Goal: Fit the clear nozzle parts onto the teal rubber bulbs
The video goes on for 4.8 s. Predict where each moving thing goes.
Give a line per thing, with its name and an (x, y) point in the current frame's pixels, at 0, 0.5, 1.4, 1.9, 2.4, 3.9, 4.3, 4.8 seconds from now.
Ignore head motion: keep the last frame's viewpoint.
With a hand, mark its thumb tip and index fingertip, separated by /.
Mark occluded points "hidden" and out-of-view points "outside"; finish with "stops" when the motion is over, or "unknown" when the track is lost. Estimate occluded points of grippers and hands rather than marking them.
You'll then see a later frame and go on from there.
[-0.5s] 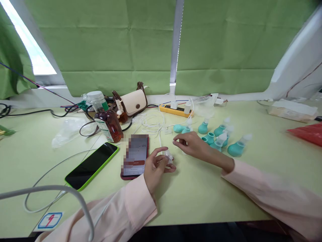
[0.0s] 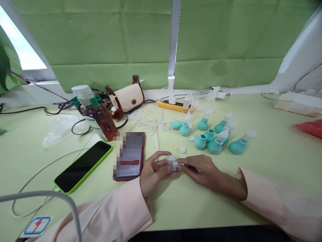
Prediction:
teal rubber bulb: (200, 142) (200, 142) (200, 142) (200, 142) (200, 142) (189, 155) (184, 172) (192, 164)
translucent white nozzle tip: (183, 150) (183, 150) (183, 150) (182, 153) (182, 157) hidden (184, 155) (184, 155)
left hand: (175, 166)/(172, 156) (176, 165)/(173, 156) (180, 173)/(177, 162) (180, 172)/(179, 162) (176, 167)/(176, 158) (175, 161)/(171, 159) (172, 164)/(172, 157) (173, 160)/(173, 161)
right hand: (182, 166)/(177, 164) (183, 172)/(176, 164) (186, 164)/(180, 153) (184, 156)/(179, 151) (184, 161)/(178, 155) (191, 157)/(189, 144) (184, 178)/(181, 167) (188, 171)/(185, 161)

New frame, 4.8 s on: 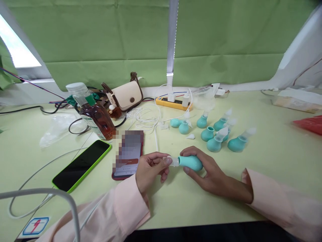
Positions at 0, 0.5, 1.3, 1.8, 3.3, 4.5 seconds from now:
teal rubber bulb: (191, 163) (192, 168) (191, 168) (192, 175) (190, 166) (172, 165)
clear plastic nozzle connector: (172, 161) (172, 163) (172, 165) (173, 171) (171, 165) (167, 159)
left hand: (172, 159)/(171, 159) (176, 163)/(175, 163) (178, 169)/(176, 165) (180, 177)/(180, 170) (178, 169)/(172, 165) (174, 164)/(173, 153)
right hand: (187, 169)/(184, 159) (188, 173)/(183, 163) (184, 169)/(184, 165) (182, 165)/(182, 169) (182, 167)/(185, 168) (187, 158)/(182, 152)

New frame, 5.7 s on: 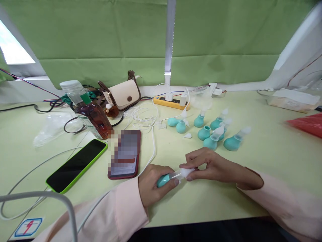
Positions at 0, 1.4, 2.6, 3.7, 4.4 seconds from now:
teal rubber bulb: (164, 180) (164, 186) (263, 115) (231, 133) (231, 133)
clear plastic nozzle connector: (176, 176) (177, 179) (275, 102) (237, 124) (237, 124)
clear plastic nozzle connector: (162, 125) (162, 125) (162, 125) hidden (162, 149)
translucent white nozzle tip: (186, 173) (187, 176) (284, 95) (242, 120) (242, 120)
left hand: (180, 180)/(175, 186) (181, 184)/(183, 183) (177, 180)/(183, 179) (169, 171)/(176, 173) (161, 155)/(157, 142)
right hand: (189, 181)/(181, 176) (193, 183)/(181, 173) (273, 90)/(281, 88) (164, 135)/(158, 126) (165, 151)/(158, 145)

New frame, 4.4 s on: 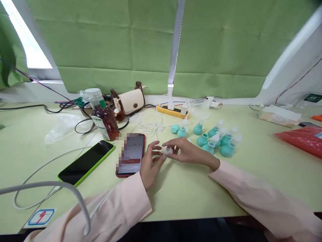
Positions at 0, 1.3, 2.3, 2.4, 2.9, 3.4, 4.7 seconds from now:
clear plastic nozzle connector: (167, 151) (166, 153) (173, 160) (173, 161) (173, 162) stops
left hand: (166, 155)/(162, 144) (167, 154)/(164, 144) (173, 159)/(169, 156) (174, 160)/(171, 156) (175, 161)/(173, 156) (175, 161)/(174, 157) (178, 170)/(177, 162)
right hand: (168, 154)/(162, 147) (179, 151)/(175, 152) (178, 166)/(177, 165) (178, 167)/(176, 166) (179, 169)/(175, 168) (179, 168)/(174, 162) (177, 170)/(174, 162)

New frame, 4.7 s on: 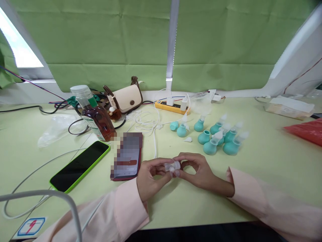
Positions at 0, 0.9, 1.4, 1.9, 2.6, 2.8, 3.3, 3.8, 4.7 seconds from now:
teal rubber bulb: (204, 138) (204, 138) (204, 138) (204, 138) (204, 138) (204, 138) hidden hidden (183, 161)
clear plastic nozzle connector: (172, 167) (173, 167) (169, 165) (169, 162) (170, 165) (170, 164) (170, 165) (170, 165) (168, 160)
translucent white nozzle tip: (188, 140) (188, 140) (188, 140) (187, 139) (185, 142) (184, 144) (180, 143) stops
left hand: (176, 174)/(175, 163) (177, 173)/(177, 163) (172, 165)/(172, 160) (173, 168)/(171, 157) (175, 170)/(171, 162) (173, 165)/(172, 163) (174, 165)/(173, 165) (174, 166)/(172, 163) (171, 162)/(170, 160)
right hand: (175, 173)/(172, 164) (176, 173)/(173, 165) (177, 169)/(172, 156) (192, 143)/(185, 141) (187, 145)/(186, 146) (185, 146)/(183, 145) (195, 140)/(197, 138) (199, 143)/(188, 143) (181, 166)/(173, 159)

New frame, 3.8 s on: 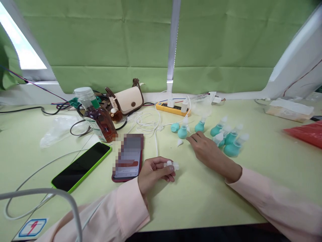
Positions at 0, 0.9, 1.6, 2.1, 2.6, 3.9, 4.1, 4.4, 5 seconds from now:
teal rubber bulb: hidden (185, 163) (187, 172) (188, 171) (189, 174) (168, 169) (165, 175) (165, 175) (163, 179)
clear plastic nozzle connector: (172, 166) (169, 162) (171, 168) (171, 170) (172, 174) (170, 162) (172, 168) (176, 169) (175, 174)
translucent white nozzle tip: (180, 143) (180, 143) (180, 143) (180, 143) (180, 143) (175, 155) (184, 155) (184, 162) (185, 169)
left hand: (175, 168)/(174, 165) (172, 163)/(172, 161) (178, 171)/(177, 169) (180, 175)/(179, 172) (181, 179)/(181, 180) (174, 169)/(176, 162) (175, 173)/(171, 164) (177, 177)/(176, 169) (179, 181)/(178, 170)
right hand: (200, 145)/(189, 144) (182, 168)/(174, 160) (186, 173)/(180, 169) (190, 180)/(186, 178) (188, 186)/(180, 180) (177, 159)/(174, 155) (184, 161)/(179, 155) (187, 167)/(181, 162) (189, 175)/(181, 170)

